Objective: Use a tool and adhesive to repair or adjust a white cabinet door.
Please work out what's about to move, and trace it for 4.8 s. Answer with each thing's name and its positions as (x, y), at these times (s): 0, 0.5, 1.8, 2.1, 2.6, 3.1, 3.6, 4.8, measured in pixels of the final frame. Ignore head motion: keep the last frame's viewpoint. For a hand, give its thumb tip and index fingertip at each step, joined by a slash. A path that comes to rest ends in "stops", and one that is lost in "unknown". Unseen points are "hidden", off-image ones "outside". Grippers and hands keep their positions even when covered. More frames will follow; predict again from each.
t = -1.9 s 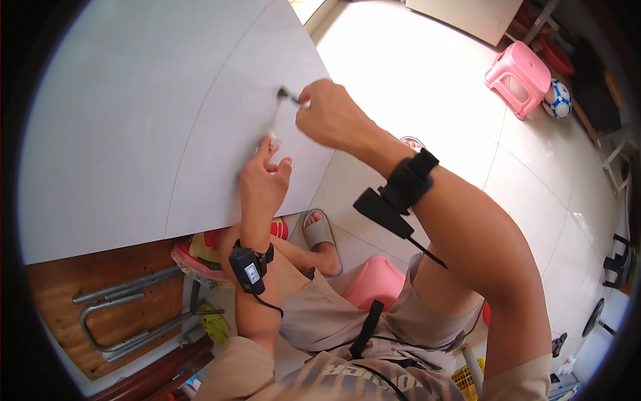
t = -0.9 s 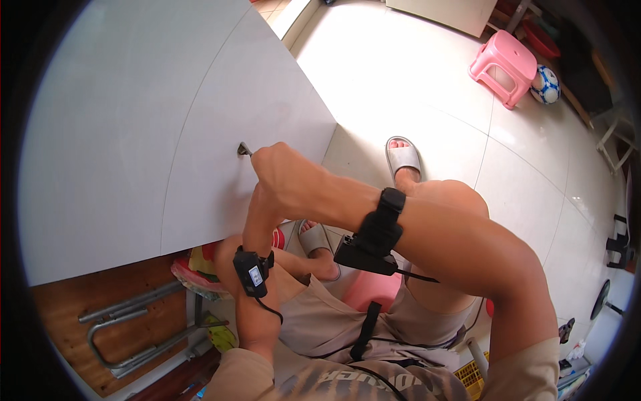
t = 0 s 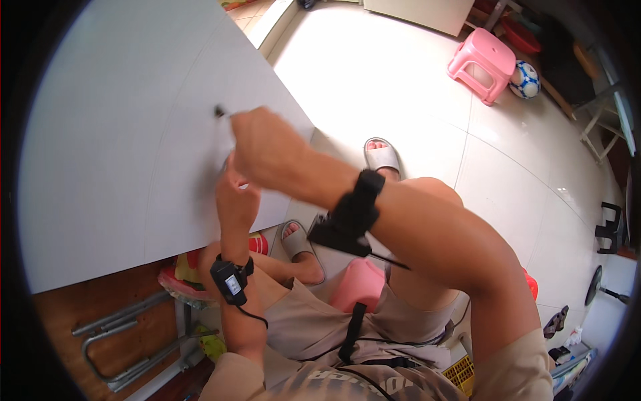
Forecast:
small metal scraper tool with black head: (226, 114) (233, 108) hidden hidden hidden (217, 145) hidden hidden
crumpled white tissue: (228, 163) (243, 151) (253, 156) (255, 159) (270, 155) hidden hidden (253, 163)
left hand: (256, 171)/(238, 147) (256, 171)/(242, 148) (268, 172)/(249, 161) (269, 176)/(249, 163) (283, 179)/(263, 166) (292, 175)/(285, 171) (252, 214)/(238, 205) (264, 178)/(247, 162)
right hand: (245, 163)/(247, 153) (252, 137)/(258, 132) (265, 91)/(268, 97) (248, 100)/(260, 107) (251, 130)/(263, 133) (238, 163)/(245, 160) (235, 170)/(237, 168) (244, 103)/(245, 99)

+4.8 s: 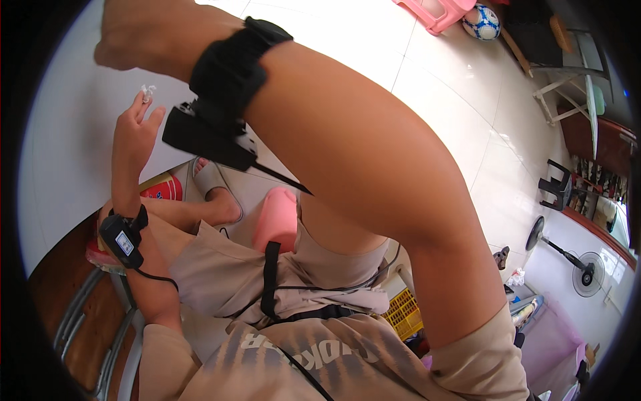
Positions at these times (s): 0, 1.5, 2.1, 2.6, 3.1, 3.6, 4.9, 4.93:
crumpled white tissue: (148, 93) (138, 90) (130, 97) (137, 90) (121, 85) (94, 87) (114, 88) (121, 92)
left hand: (158, 107)/(143, 94) (154, 107)/(134, 89) (147, 111)/(129, 98) (153, 108)/(136, 91) (143, 104)/(121, 88) (111, 106)/(90, 86) (117, 104)/(108, 88) (123, 104)/(113, 89)
right hand: (119, 22)/(122, 19) outside (150, 13)/(150, 17) (175, 0)/(174, 6) (134, 10)/(130, 3) (146, 1)/outside (143, 28)/(143, 26) (141, 32)/(142, 31)

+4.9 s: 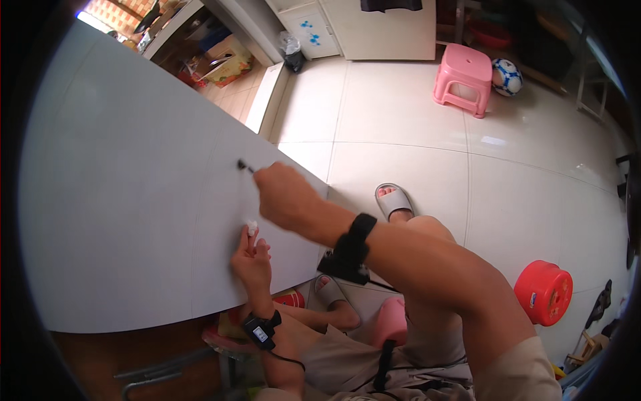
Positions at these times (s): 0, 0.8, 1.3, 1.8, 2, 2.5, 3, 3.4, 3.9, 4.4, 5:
small metal scraper tool with black head: (250, 169) (253, 207) (223, 252) (225, 267) (215, 295) (205, 279) (221, 229) (224, 210) (239, 152) (225, 187) (243, 149)
crumpled white tissue: (252, 230) (270, 233) (275, 229) (280, 237) (295, 230) (280, 229) (264, 227) (248, 226) (257, 230) (245, 235) (244, 234)
left hand: (256, 239)/(244, 225) (284, 246)/(269, 229) (295, 250)/(281, 236) (280, 254)/(277, 240) (305, 244)/(284, 231) (302, 247)/(283, 232) (290, 240)/(267, 226) (261, 236)/(242, 221) (259, 232)/(252, 224) (248, 235)/(241, 229) (247, 239)/(241, 234)
right hand: (270, 197)/(269, 195) (274, 219)/(275, 220) (250, 265)/(241, 256) (261, 285)/(245, 269) (253, 299)/(239, 294) (241, 285)/(233, 281) (246, 238)/(238, 232) (248, 225)/(242, 215) (257, 178)/(262, 178) (256, 205)/(244, 190) (264, 178)/(260, 163)

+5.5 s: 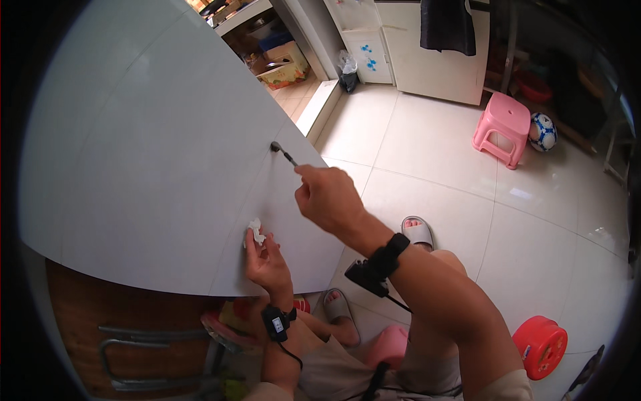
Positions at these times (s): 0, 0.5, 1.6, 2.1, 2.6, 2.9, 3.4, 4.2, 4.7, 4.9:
small metal scraper tool with black head: (289, 158) (288, 179) (246, 277) (252, 260) (252, 261) (244, 284) (278, 213) (285, 184) (290, 162) (271, 190)
crumpled white tissue: (256, 232) (290, 227) (296, 224) (305, 220) (311, 222) (312, 219) (293, 221) (265, 230) (247, 235) (233, 273)
left hand: (269, 237)/(249, 227) (302, 235)/(287, 224) (305, 236)/(294, 222) (311, 236)/(299, 219) (318, 237)/(307, 218) (318, 237)/(308, 217) (304, 234)/(290, 217) (280, 165)/(271, 163) (241, 239)/(234, 240) (228, 277)/(221, 276)
right hand: (306, 186)/(302, 172) (303, 206)/(299, 195) (281, 311)/(268, 296) (278, 301)/(268, 278) (277, 307)/(270, 289) (283, 309)/(270, 298) (298, 232)/(293, 225) (321, 169)/(322, 167) (300, 177)/(300, 175) (284, 222)/(290, 220)

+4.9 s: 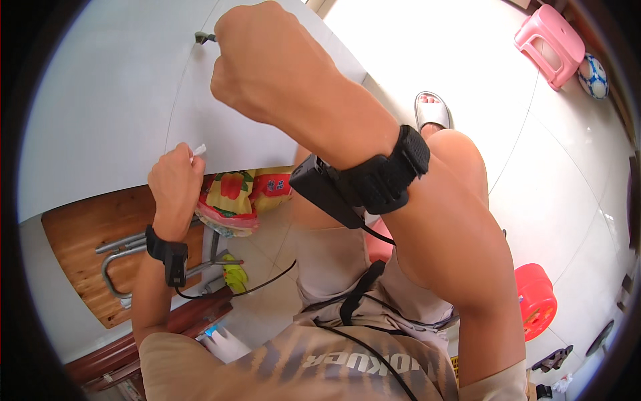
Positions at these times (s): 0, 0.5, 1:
crumpled white tissue: (198, 150) (207, 55) hidden
left hand: (193, 155)/(185, 157) (199, 63)/(188, 64) (246, 13)/(232, 19)
right hand: (230, 73)/(239, 70) (239, 27)/(247, 29) outside

